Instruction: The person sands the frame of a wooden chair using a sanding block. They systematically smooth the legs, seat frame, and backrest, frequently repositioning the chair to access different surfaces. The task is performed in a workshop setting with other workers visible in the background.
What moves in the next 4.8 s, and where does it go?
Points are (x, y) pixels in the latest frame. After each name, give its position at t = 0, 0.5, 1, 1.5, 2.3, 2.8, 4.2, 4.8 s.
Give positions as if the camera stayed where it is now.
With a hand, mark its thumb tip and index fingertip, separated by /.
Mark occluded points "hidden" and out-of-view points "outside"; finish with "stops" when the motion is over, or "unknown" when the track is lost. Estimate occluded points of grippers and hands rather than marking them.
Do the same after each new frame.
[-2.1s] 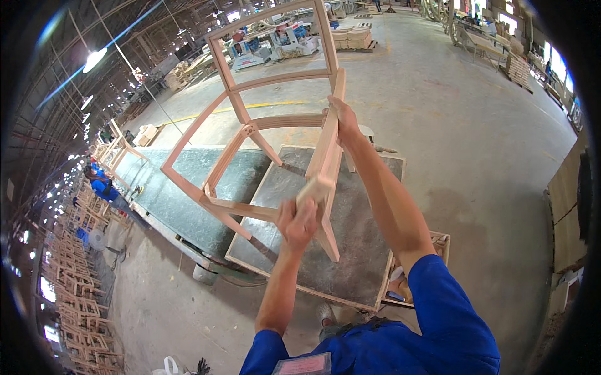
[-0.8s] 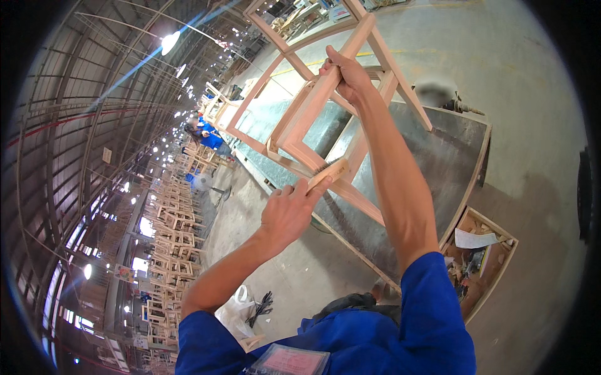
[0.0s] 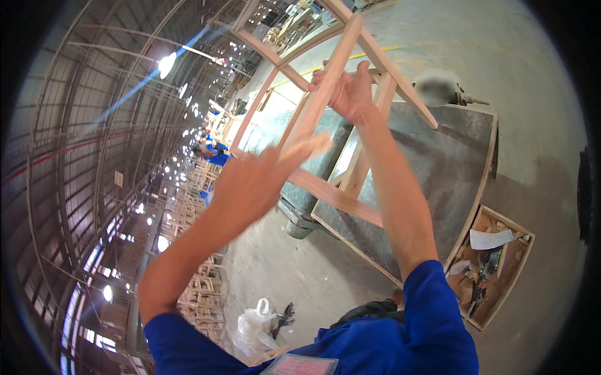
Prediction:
wooden armchair frame: (319, 103) (327, 100) (329, 93) (329, 94) (289, 104) (281, 119) (341, 107) (313, 115)
wooden sanding block: (300, 152) (287, 174) (286, 180) (295, 171) (303, 155) (324, 72) (309, 148) (263, 161)
left hand: (273, 171)/(306, 148) (259, 195)/(295, 170) (255, 203)/(295, 179) (265, 190)/(300, 169) (287, 163)/(297, 142) (317, 82)/(326, 63) (308, 162)/(313, 149) (262, 178)/(262, 160)
right hand: (369, 61)/(324, 62) (366, 68)/(319, 66) (361, 66)/(316, 65) (367, 70)/(319, 69) (321, 163)/(314, 160) (328, 163)/(319, 161) (372, 30)/(376, 16) (355, 74)/(363, 57)

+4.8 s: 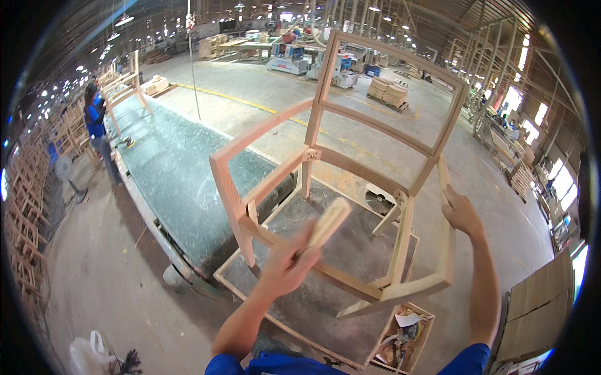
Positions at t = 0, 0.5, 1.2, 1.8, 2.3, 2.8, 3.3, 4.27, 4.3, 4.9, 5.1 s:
wooden armchair frame: (343, 186) (344, 170) (354, 169) (355, 159) (356, 168) (356, 173) (358, 177) (370, 205) (370, 205) (370, 205) (357, 206)
wooden sanding block: (324, 228) (192, 180) (221, 149) (299, 104) (296, 104) (300, 104) (304, 104) (281, 205) (302, 226) (400, 353) hidden
left hand: (317, 253)/(310, 220) (192, 196)/(190, 183) (213, 162)/(216, 147) (287, 101)/(297, 97) (294, 103)/(298, 97) (294, 106)/(299, 100) (293, 106)/(301, 100) (262, 230)/(272, 197) (274, 246)/(287, 213) (260, 271)/(241, 253) (251, 241)/(241, 228)
right hand: (446, 206)/(445, 192) (334, 136)/(336, 116) (311, 130)/(310, 116) (254, 157)/(253, 138) (249, 153)/(247, 135) (252, 152)/(250, 134) (254, 151)/(252, 135) (287, 232)/(287, 210) (295, 249)/(300, 221) (391, 357)/(405, 350) (397, 319)/(401, 315)

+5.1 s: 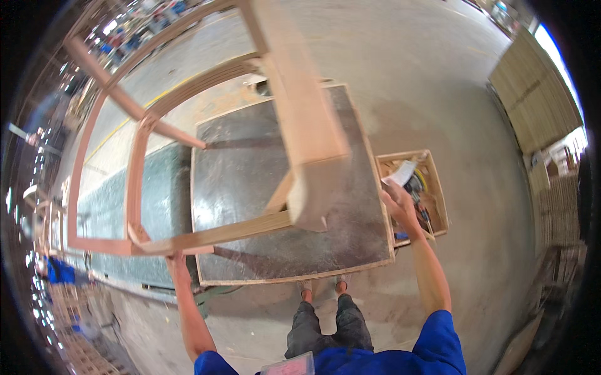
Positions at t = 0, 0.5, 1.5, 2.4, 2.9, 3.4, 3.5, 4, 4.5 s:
wooden armchair frame: (202, 131) (236, 128) (247, 116) (246, 118) (249, 121) (242, 107) (241, 107) (237, 107) (226, 108)
left hand: (180, 245)/(170, 240) (199, 249)/(194, 241) (151, 189)/(153, 172) (150, 180)/(152, 167) (163, 224)/(174, 210) (168, 218)/(184, 210) (167, 220)/(183, 211) (167, 225)/(181, 215) (152, 240)/(169, 231)
right hand: (381, 193)/(385, 181) (401, 206)/(385, 196) (350, 111)/(349, 103) (348, 114)/(343, 97) (430, 259)/(425, 262) (373, 264)/(373, 259) (371, 263)/(371, 257) (364, 264)/(361, 261) (367, 264)/(367, 265)

